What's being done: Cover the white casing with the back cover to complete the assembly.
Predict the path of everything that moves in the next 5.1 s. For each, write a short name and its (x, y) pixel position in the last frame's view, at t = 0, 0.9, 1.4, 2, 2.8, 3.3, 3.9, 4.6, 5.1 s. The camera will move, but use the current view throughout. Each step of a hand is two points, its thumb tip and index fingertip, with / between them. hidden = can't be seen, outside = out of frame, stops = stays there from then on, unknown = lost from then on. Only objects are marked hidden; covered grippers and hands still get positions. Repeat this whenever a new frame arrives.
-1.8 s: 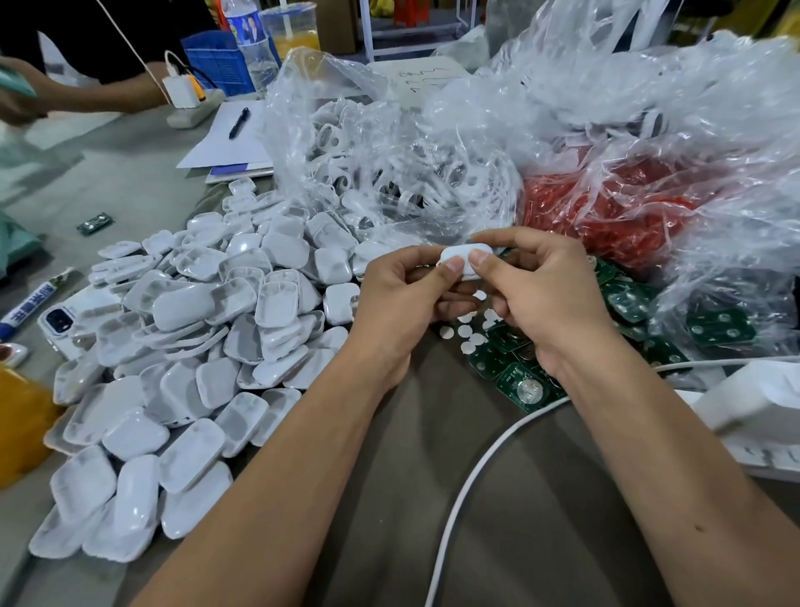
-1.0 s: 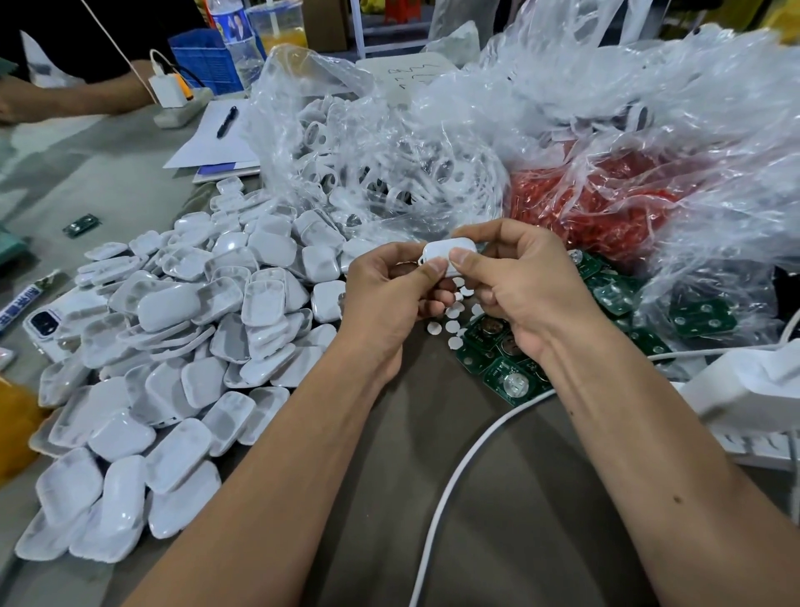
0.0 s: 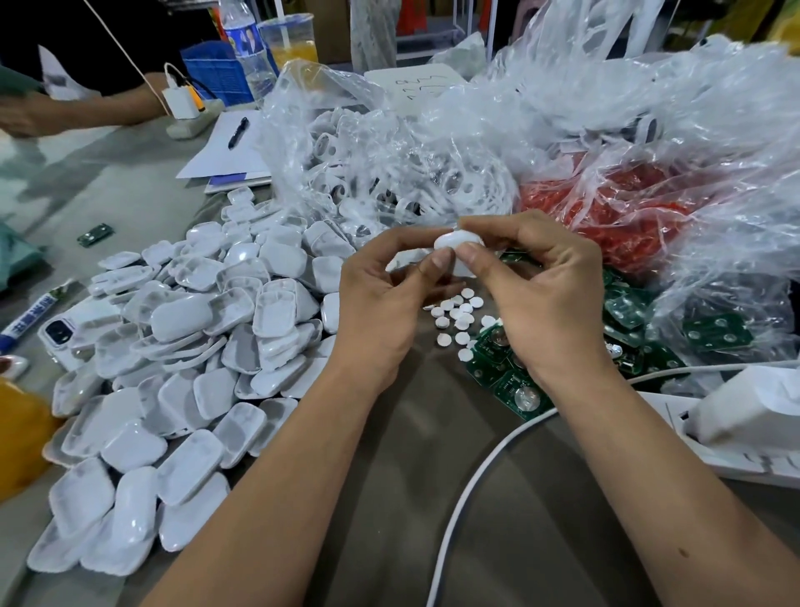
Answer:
white device with red-rimmed black face: (459, 247) (460, 244) (468, 246) (472, 243) (462, 265) (464, 269) (444, 256) (445, 277) (451, 274)
left hand: (446, 253)/(447, 244) (434, 241)/(432, 231) (445, 243)/(442, 242) (447, 247)/(438, 242) (437, 260)/(447, 256) (437, 263)/(446, 264) (426, 252)/(433, 258) (425, 258)/(436, 269) (433, 254)/(439, 271)
right hand: (460, 244)/(468, 216) (456, 245)/(469, 224) (460, 245)/(471, 235) (462, 249)/(472, 232) (477, 237)/(465, 257) (474, 243)/(469, 260) (465, 250)/(454, 262) (458, 260)/(451, 278) (463, 254)/(450, 271)

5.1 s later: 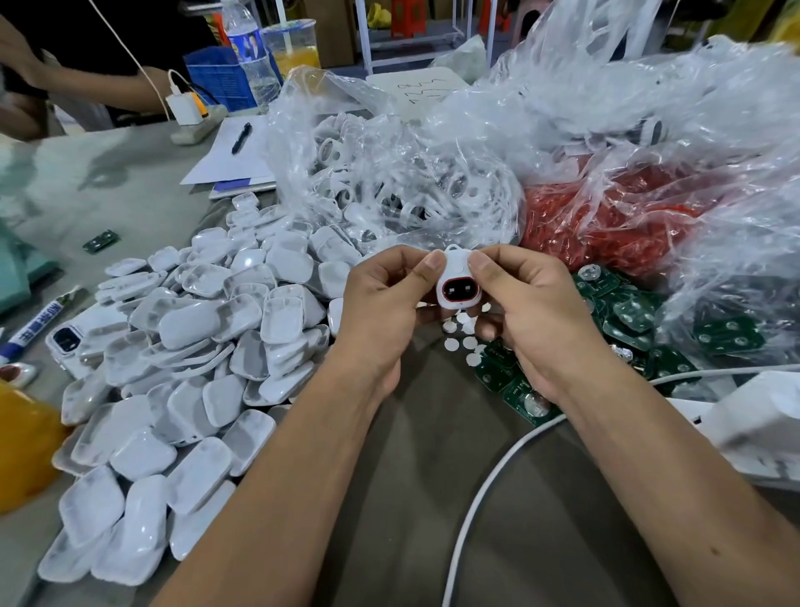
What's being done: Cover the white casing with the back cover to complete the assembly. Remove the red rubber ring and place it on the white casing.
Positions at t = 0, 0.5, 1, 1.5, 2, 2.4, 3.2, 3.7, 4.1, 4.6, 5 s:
white device with red-rimmed black face: (458, 279) (443, 268) (445, 266) (451, 276) (457, 287) (495, 125) (562, 61) hidden hidden hidden hidden
left hand: (440, 259)/(445, 276) (424, 253)/(433, 271) (425, 253)/(432, 266) (431, 248)/(435, 270) (436, 266)/(445, 281) (476, 107)/(487, 124) (530, 54)/(529, 54) (515, 76)/(519, 51) (628, 193)/(642, 191) (606, 235)/(616, 234) (605, 228)/(614, 225)
right hand: (470, 258)/(457, 276) (463, 251)/(452, 291) (434, 297)/(447, 301) (476, 240)/(458, 277) (469, 253)/(457, 276) (505, 99)/(489, 115) (579, 52)/(565, 58) (632, 39)/(617, 47) (682, 198)/(685, 202) (702, 194)/(672, 215) (636, 200)/(675, 201)

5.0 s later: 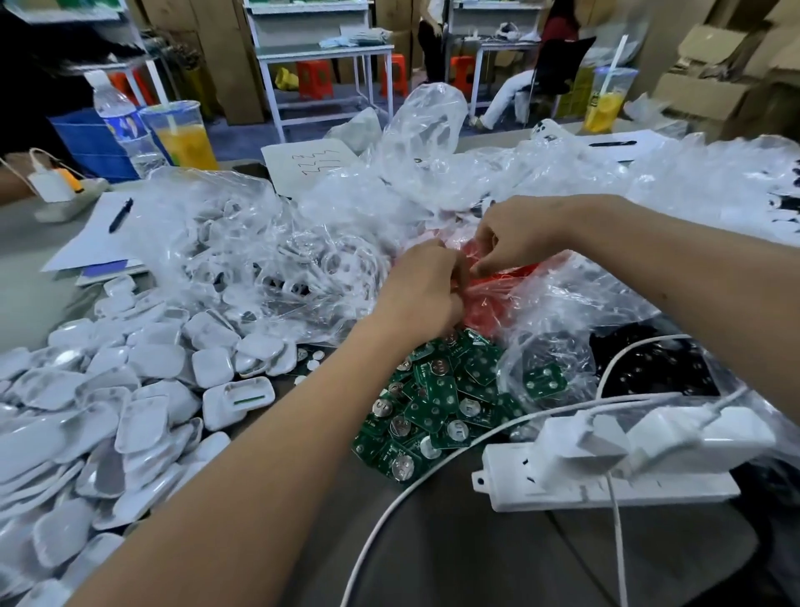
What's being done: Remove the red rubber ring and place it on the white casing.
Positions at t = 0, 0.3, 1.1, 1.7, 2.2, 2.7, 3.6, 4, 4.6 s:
white front casing with oval opening: hidden hidden hidden hidden hidden (289, 273) (307, 256) (318, 247) (543, 303)
white back cover: hidden hidden hidden (310, 349) (347, 371) stops
left hand: (453, 295)/(460, 291) (371, 254)/(377, 256) (265, 290)/(268, 271) (266, 297)/(269, 291) (329, 297)/(315, 324) (271, 280)/(296, 250) (313, 313)/(292, 312) (337, 257)/(303, 251) (547, 332)/(557, 321)
right hand: (476, 268)/(504, 268) (479, 241)/(443, 258) (271, 363)/(291, 341) (326, 350)/(322, 347) (400, 310)/(394, 300) (309, 297)/(305, 269) (385, 284)/(375, 288) (388, 254)/(381, 258) (625, 361)/(629, 362)

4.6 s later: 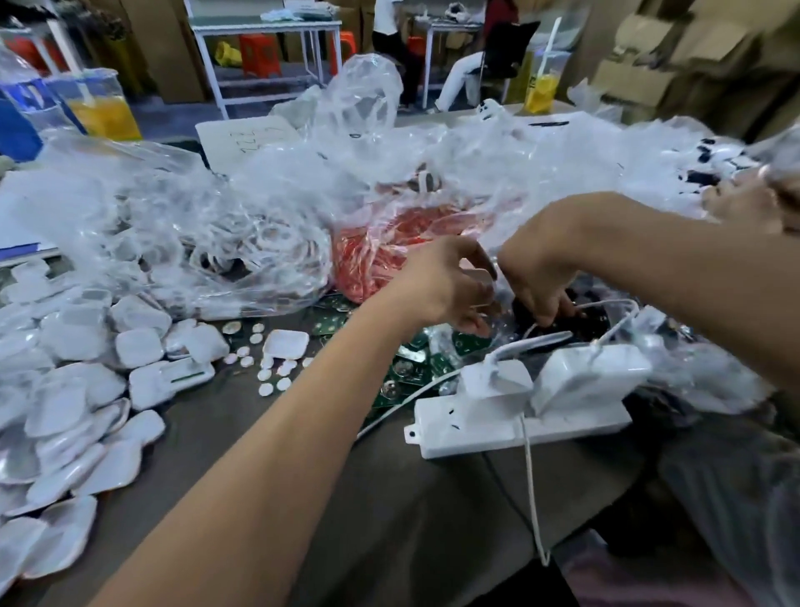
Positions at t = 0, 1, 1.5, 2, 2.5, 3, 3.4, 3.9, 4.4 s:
white front casing with oval opening: (470, 267) hidden hidden (217, 313) (216, 311) (226, 314) (208, 311) (193, 306) (202, 317)
red rubber ring: hidden hidden hidden hidden hidden (264, 318) (246, 309) (222, 309) (265, 285)
black oval face plate: hidden hidden (461, 194) (220, 425) (247, 423) stops
left hand: (474, 293)/(483, 283) (437, 299)/(479, 303) (396, 243)/(406, 254) (209, 296)/(224, 315) (208, 294)/(212, 302) (236, 309)/(232, 305) (245, 320)/(225, 305) (226, 313)/(210, 298) (199, 283)/(227, 288)
right hand: (544, 317)/(549, 318) (514, 309)/(521, 305) (459, 194)/(498, 218) (214, 427)/(255, 425) (269, 339)/(243, 328) (258, 329)/(240, 306) (251, 321)/(251, 304) (228, 323)/(234, 314) (261, 272)/(263, 274)

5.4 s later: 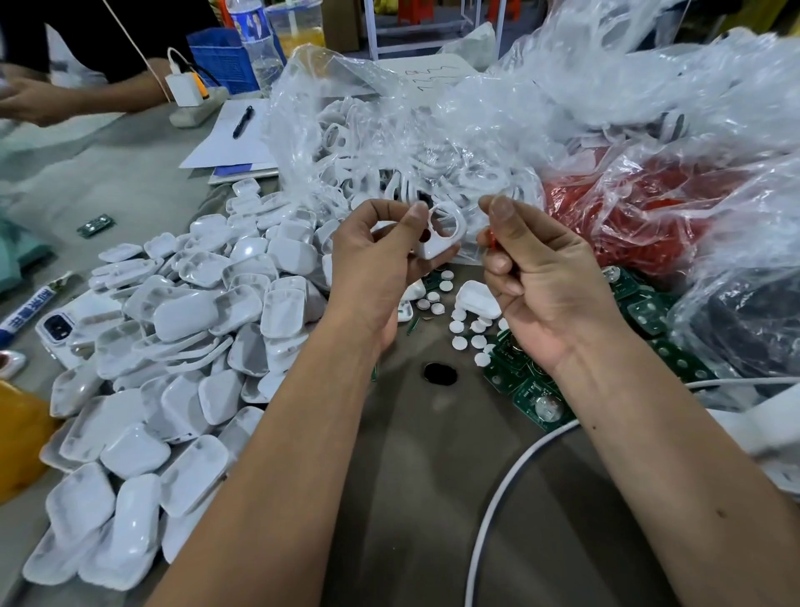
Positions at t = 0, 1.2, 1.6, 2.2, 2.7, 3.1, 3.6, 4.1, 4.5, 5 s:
white front casing with oval opening: (438, 230) (452, 227) (455, 234) (460, 233) (452, 238) (456, 240) (458, 246) (468, 248) stops
red rubber ring: (491, 238) (490, 239) (489, 231) (487, 228) (490, 231) (489, 233) (472, 244) (474, 244) (477, 243) (468, 245)
left hand: (422, 214)/(418, 225) (438, 226)/(444, 229) (451, 258)/(462, 209) (453, 226)/(464, 213) (478, 235)/(480, 221) (476, 242)/(477, 233) (445, 256)/(461, 213) (456, 273)/(475, 228) (461, 271)/(473, 229) (463, 247)/(469, 220)
right hand: (495, 213)/(475, 210) (480, 245)/(472, 219) (484, 223)/(475, 203) (490, 220)/(485, 208) (498, 219)/(490, 208) (491, 227)/(483, 216) (491, 235)/(480, 226) (494, 233)/(486, 224) (495, 232)/(487, 222) (477, 234)/(481, 225)

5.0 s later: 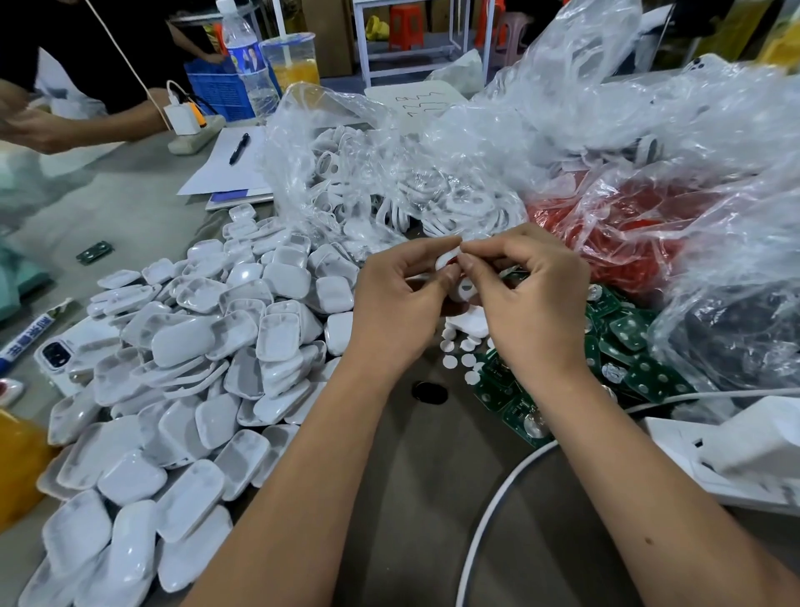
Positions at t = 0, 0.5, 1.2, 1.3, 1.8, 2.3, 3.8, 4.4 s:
left hand: (451, 269)/(456, 244) (452, 293)/(456, 252) (446, 283)/(448, 240) (449, 282)/(450, 238) (451, 292)/(449, 248) (452, 285)/(451, 241) (464, 289)/(455, 248) (445, 279)/(452, 255)
right hand: (464, 257)/(467, 249) (458, 271)/(462, 263) (458, 263)/(465, 257) (457, 262)/(464, 256) (463, 266)/(463, 266) (467, 266)/(465, 270) (459, 262)/(464, 260) (451, 267)/(465, 262)

